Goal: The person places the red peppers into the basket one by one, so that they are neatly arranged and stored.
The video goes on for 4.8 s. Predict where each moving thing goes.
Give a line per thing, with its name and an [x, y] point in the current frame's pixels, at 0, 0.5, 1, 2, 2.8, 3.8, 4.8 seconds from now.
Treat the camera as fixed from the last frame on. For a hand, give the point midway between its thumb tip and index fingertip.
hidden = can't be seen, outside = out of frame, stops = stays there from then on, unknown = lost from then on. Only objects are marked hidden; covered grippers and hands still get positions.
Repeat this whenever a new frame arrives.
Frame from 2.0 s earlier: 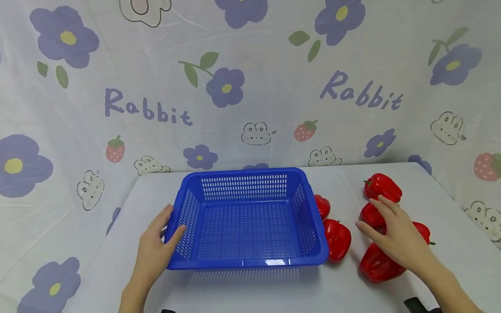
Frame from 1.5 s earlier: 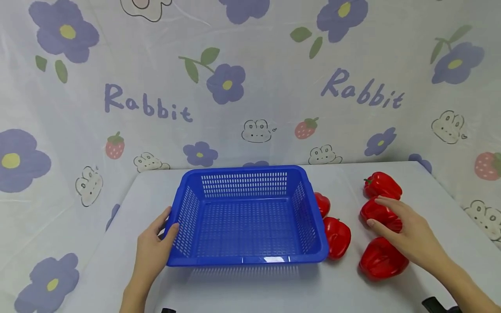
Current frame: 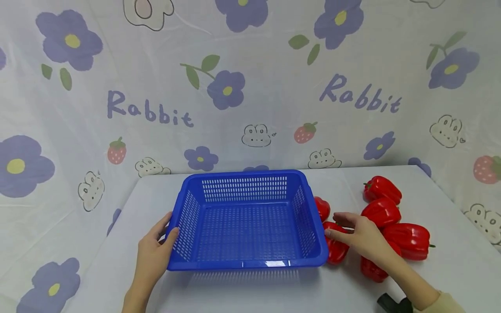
red bell pepper: [335, 243] [336, 241] [340, 236] [337, 241] [337, 240] [338, 235] [343, 210]
right hand: [327, 217] [330, 219] [333, 219] [331, 228] [330, 226] [332, 221] [338, 199]

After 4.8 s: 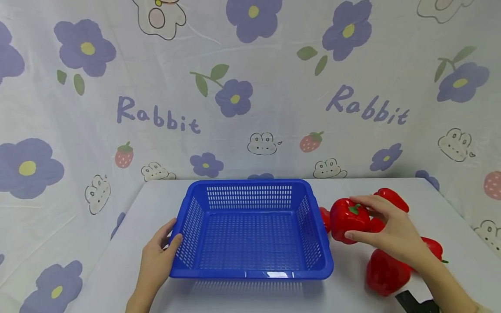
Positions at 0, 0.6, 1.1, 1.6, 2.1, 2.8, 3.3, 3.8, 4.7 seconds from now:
red bell pepper: [349, 221] [308, 205] [261, 195] [229, 192] [220, 202] [218, 211] [217, 211] [214, 210] [212, 208]
right hand: [345, 210] [306, 193] [264, 185] [234, 184] [225, 192] [222, 199] stops

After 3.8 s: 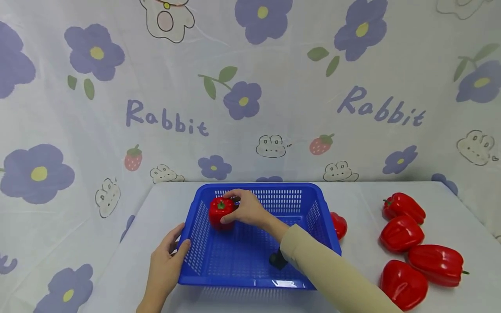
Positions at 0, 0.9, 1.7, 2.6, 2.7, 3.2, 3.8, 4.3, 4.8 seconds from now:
right hand: [229, 204] [230, 201] [248, 193] [326, 193] [333, 195] [362, 209] [394, 233] [405, 239] [404, 247]

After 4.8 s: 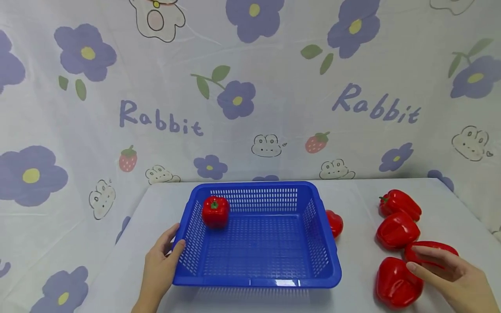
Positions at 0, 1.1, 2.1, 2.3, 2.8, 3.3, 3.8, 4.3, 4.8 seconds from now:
red bell pepper: [399, 283] [394, 282] [392, 282] [392, 281] [395, 279] [390, 274] [388, 270] [375, 245] [343, 214]
right hand: [400, 245] [388, 261] [386, 264] [386, 263] [386, 260] [381, 252] [381, 246] [371, 223] [346, 195]

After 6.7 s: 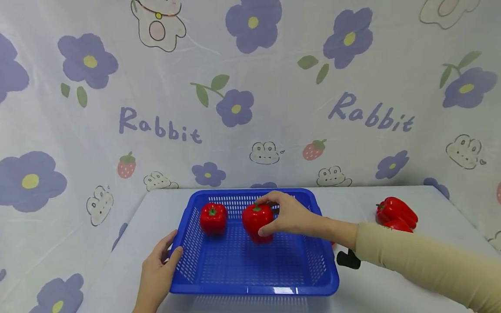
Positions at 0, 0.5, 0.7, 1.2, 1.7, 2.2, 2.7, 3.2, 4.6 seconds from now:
red bell pepper: [258, 223] [246, 211] [242, 211] [242, 216] stops
right hand: [261, 212] [250, 201] [246, 201] [247, 206] [247, 209] [247, 209] [249, 207] [254, 194] [334, 219]

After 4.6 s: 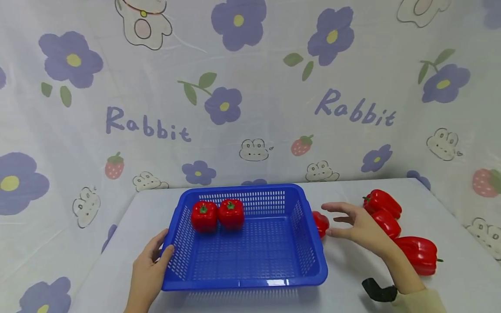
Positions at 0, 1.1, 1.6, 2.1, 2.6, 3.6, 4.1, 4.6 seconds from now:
red bell pepper: [320, 224] [323, 228] [325, 230] [325, 232] [325, 231] [326, 231] [328, 226] [334, 214]
right hand: [322, 212] [316, 217] [318, 222] [318, 224] [319, 224] [321, 222] [325, 216] [333, 203]

